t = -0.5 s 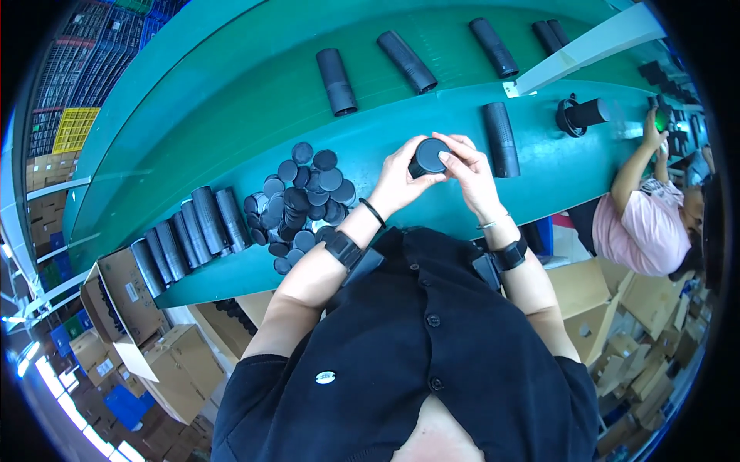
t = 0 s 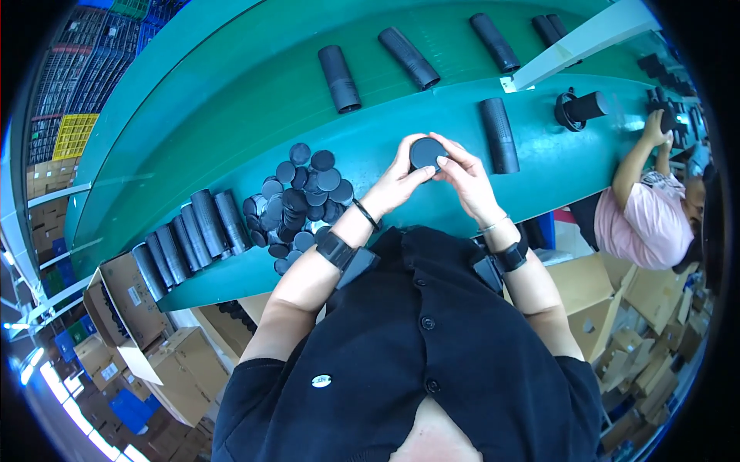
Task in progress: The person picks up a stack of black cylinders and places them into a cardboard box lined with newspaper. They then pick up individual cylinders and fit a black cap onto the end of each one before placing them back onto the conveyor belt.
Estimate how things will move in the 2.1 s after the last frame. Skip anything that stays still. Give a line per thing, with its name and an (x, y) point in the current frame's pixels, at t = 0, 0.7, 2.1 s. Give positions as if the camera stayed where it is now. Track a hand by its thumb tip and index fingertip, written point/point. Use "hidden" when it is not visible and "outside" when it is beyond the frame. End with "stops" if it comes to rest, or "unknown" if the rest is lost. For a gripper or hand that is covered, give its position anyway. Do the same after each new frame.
left hand: (432, 168)/(427, 138) (436, 187)/(431, 142) (443, 182)/(429, 140)
right hand: (440, 159)/(431, 136) (428, 186)/(433, 140) (439, 179)/(440, 137)

